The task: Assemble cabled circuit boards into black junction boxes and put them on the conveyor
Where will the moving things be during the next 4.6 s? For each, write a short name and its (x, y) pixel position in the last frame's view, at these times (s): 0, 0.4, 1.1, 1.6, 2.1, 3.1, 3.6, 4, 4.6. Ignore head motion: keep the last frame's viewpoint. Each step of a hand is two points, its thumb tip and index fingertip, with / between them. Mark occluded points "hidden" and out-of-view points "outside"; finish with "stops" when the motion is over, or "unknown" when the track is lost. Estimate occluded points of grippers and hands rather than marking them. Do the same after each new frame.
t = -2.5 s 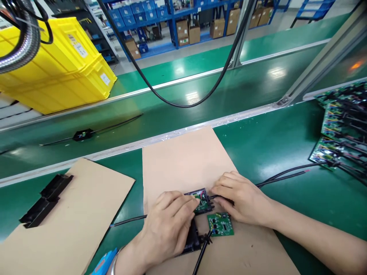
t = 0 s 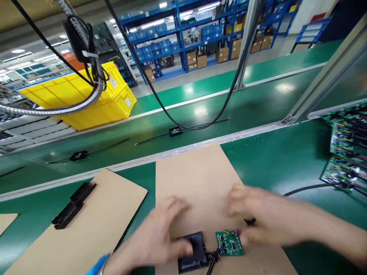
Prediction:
black junction box: (192, 251) (208, 229) (205, 230) (203, 232) (208, 228) (211, 227) (211, 224) (212, 230) (215, 226)
green cabled circuit board: (229, 243) (238, 254) (200, 208) (207, 223) (208, 223) (210, 226) (209, 225) (211, 230) (215, 224)
left hand: (186, 231)/(187, 200) (201, 218)/(206, 210) (206, 223)/(206, 226) (193, 236)/(196, 224) (199, 238)/(202, 209) (193, 225)/(199, 232) (192, 233)/(199, 224) (190, 226)/(199, 231) (209, 251)/(218, 230)
right hand: (239, 222)/(235, 214) (259, 243)/(251, 250) (215, 227)/(202, 226) (217, 228)/(201, 217) (217, 222)/(214, 224) (214, 221)/(212, 225) (212, 222)/(211, 225) (201, 224)/(199, 216) (223, 248)/(215, 216)

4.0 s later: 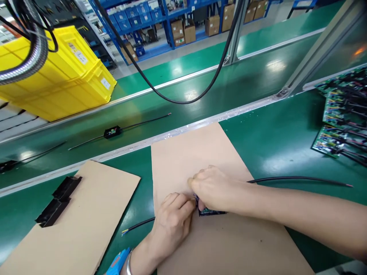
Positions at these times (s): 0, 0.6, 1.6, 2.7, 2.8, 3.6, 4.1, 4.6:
black junction box: (210, 206) (213, 204) (207, 198) (212, 195) (211, 197) (210, 197) (209, 200) (207, 196)
green cabled circuit board: (209, 206) (213, 202) (207, 196) (212, 194) (211, 196) (209, 195) (210, 198) (208, 196)
left hand: (188, 206)/(197, 209) (208, 226)/(216, 206) (195, 218)/(214, 207) (198, 217)/(215, 209) (197, 218)/(215, 209) (201, 223)/(217, 207) (210, 220)/(220, 207) (209, 217)/(217, 207)
right hand: (198, 202)/(196, 195) (221, 221)/(213, 194) (228, 193)/(237, 200) (230, 198)/(235, 208) (229, 197)/(230, 202) (228, 198)/(228, 204) (225, 212)/(213, 188) (223, 210)/(209, 188)

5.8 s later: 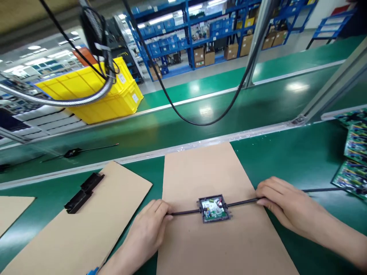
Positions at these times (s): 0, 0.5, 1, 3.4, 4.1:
black junction box: (214, 209) (159, 137) stops
green cabled circuit board: (214, 209) (159, 137) stops
black junction box: (92, 182) (92, 182) (110, 184) hidden (208, 198)
green cabled circuit board: hidden hidden hidden outside (361, 189)
left hand: (167, 211)/(170, 215) (154, 162)/(152, 155) (104, 198)/(104, 193) (286, 202)/(281, 182) unknown
right hand: (260, 199)/(257, 200) (210, 147)/(213, 140) (189, 206)/(180, 200) outside outside

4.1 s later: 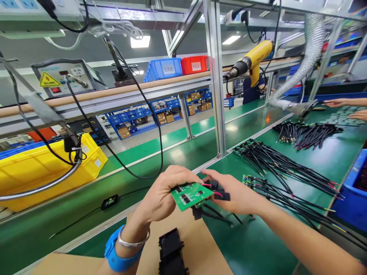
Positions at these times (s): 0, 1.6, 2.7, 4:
black junction box: (170, 243) (170, 243) (170, 243) (165, 248)
green cabled circuit board: (191, 195) (200, 269) (175, 238) (163, 243)
left hand: (192, 186)/(201, 184) outside (146, 269)/(155, 236) (159, 259)/(162, 236)
right hand: (211, 195)/(202, 177) (203, 244)/(203, 248) (174, 235)/(178, 245) (169, 241)/(170, 245)

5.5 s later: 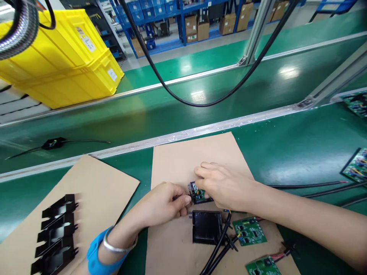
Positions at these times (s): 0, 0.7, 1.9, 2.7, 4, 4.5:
green cabled circuit board: (200, 192) (205, 191) (203, 191) (211, 191) (200, 187) (197, 188)
left hand: (190, 198)/(188, 212) (183, 192)/(192, 191) (178, 198)/(184, 188) (193, 205)/(204, 196) (200, 203)/(206, 196) (200, 204)/(206, 196)
right hand: (207, 189)/(206, 193) (206, 186)/(206, 190) (203, 189)/(198, 183) (212, 203)/(209, 182) (223, 184)/(223, 195) (227, 188)/(226, 197)

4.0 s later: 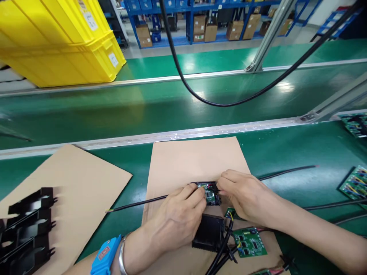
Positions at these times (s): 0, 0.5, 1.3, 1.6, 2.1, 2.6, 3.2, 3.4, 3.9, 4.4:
black junction box: (206, 194) (201, 194) (207, 193) (208, 196) (211, 194) (214, 191) (205, 195) (214, 195) (200, 128) (193, 111)
green cabled circuit board: (207, 194) (202, 194) (208, 192) (208, 196) (211, 194) (214, 191) (205, 195) (214, 197) (200, 128) (193, 111)
left hand: (200, 209)/(205, 201) (200, 210)/(206, 202) (204, 213)/(212, 197) (188, 198)/(203, 186) (175, 194)/(177, 195) (176, 191)/(180, 188) (188, 187)/(190, 190) (187, 189)/(187, 190) (176, 131)/(175, 132) (216, 196)/(213, 180)
right hand: (226, 191)/(226, 202) (229, 195)/(227, 204) (225, 189)/(227, 201) (223, 194)/(220, 194) (236, 187)/(235, 188) (242, 181)/(239, 183) unknown

